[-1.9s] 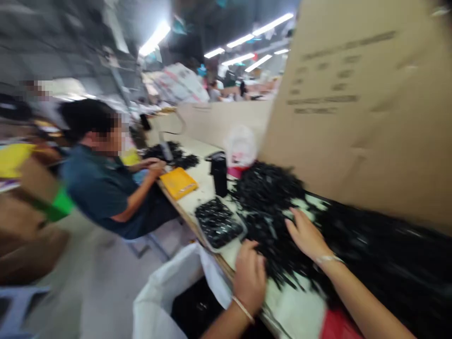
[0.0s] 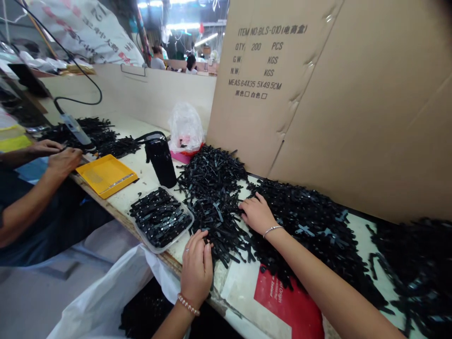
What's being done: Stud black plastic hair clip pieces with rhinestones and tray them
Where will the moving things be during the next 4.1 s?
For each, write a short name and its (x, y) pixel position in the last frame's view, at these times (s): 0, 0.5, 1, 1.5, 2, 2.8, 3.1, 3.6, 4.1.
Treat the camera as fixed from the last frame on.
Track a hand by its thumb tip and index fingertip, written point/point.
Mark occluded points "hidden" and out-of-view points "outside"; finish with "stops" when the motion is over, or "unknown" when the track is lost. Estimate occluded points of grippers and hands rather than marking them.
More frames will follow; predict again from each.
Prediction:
right hand: (244, 212)/(241, 210) (259, 212)/(256, 219) (244, 214)/(244, 216) (251, 211)/(249, 212) (225, 207)/(229, 196) (254, 225)/(249, 213) (254, 230)/(251, 226) (243, 237)/(234, 232) (264, 247)/(254, 236)

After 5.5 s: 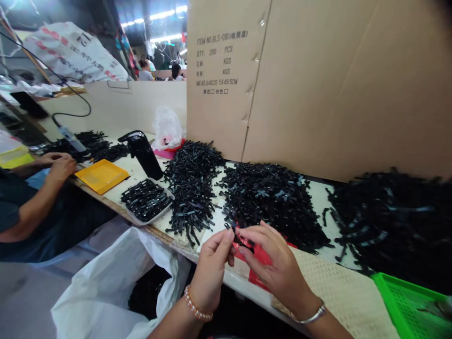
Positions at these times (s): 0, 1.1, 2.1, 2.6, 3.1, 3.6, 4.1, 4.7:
black plastic hair clip piece: (241, 242) (259, 264) (277, 271) (283, 291) (280, 280) stops
left hand: (233, 232)/(241, 241) (261, 254)/(259, 264) (279, 267)/(284, 267) (289, 299)/(293, 312) (286, 277)/(288, 285) (292, 283)/(292, 297) (293, 284)/(290, 289) (288, 279)/(288, 293)
right hand: (244, 249)/(241, 235) (271, 226)/(265, 224) (291, 273)/(281, 261) (284, 281)/(269, 260) unknown

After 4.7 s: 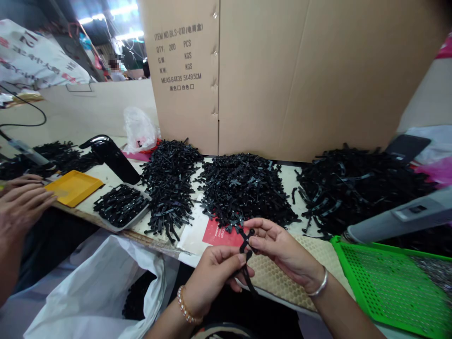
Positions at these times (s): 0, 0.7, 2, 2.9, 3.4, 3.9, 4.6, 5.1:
black plastic hair clip piece: (246, 255) (247, 255) (236, 224) (243, 228) (246, 241) (251, 246) (324, 269) (326, 270)
gray corded electric screwdriver: (404, 217) (404, 217) (404, 217) (404, 217) (404, 217) (404, 217) outside outside
left hand: (250, 255)/(253, 268) (253, 251)/(254, 261) (233, 217)/(224, 215) (235, 220)/(244, 225) (240, 231)/(247, 241) (259, 239)/(255, 239) (347, 273)/(327, 266) (345, 276)/(326, 266)

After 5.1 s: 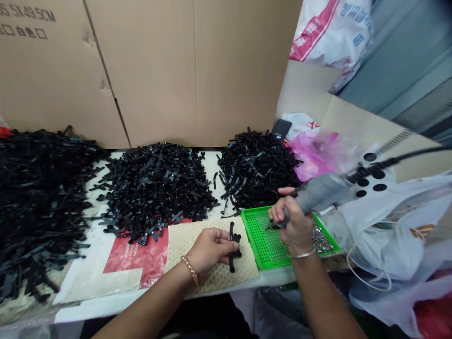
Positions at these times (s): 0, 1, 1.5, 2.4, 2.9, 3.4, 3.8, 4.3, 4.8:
gray corded electric screwdriver: (315, 197) (326, 236) (317, 225) (299, 201) (295, 205) (292, 206) (286, 208) (276, 204) (338, 226)
right hand: (285, 197)/(282, 194) (291, 230)/(289, 223) unknown

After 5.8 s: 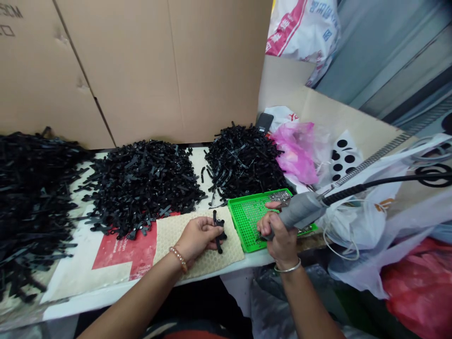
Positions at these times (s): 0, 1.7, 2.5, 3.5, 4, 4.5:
gray corded electric screwdriver: (297, 213) (263, 210) (276, 201) (297, 194) (280, 189) (265, 185)
right hand: (270, 213)/(270, 206) (264, 197)/(258, 195) (251, 203)/(245, 198) (261, 200)/(264, 187) unknown

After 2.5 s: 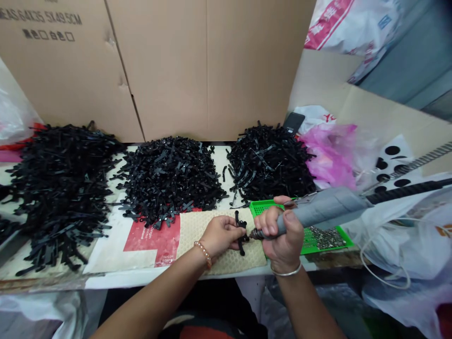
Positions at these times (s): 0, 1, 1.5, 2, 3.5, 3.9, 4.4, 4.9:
gray corded electric screwdriver: (319, 210) (347, 205) (324, 197) (305, 191) stops
right hand: (286, 209)/(277, 203) (299, 207)/(301, 193) unknown

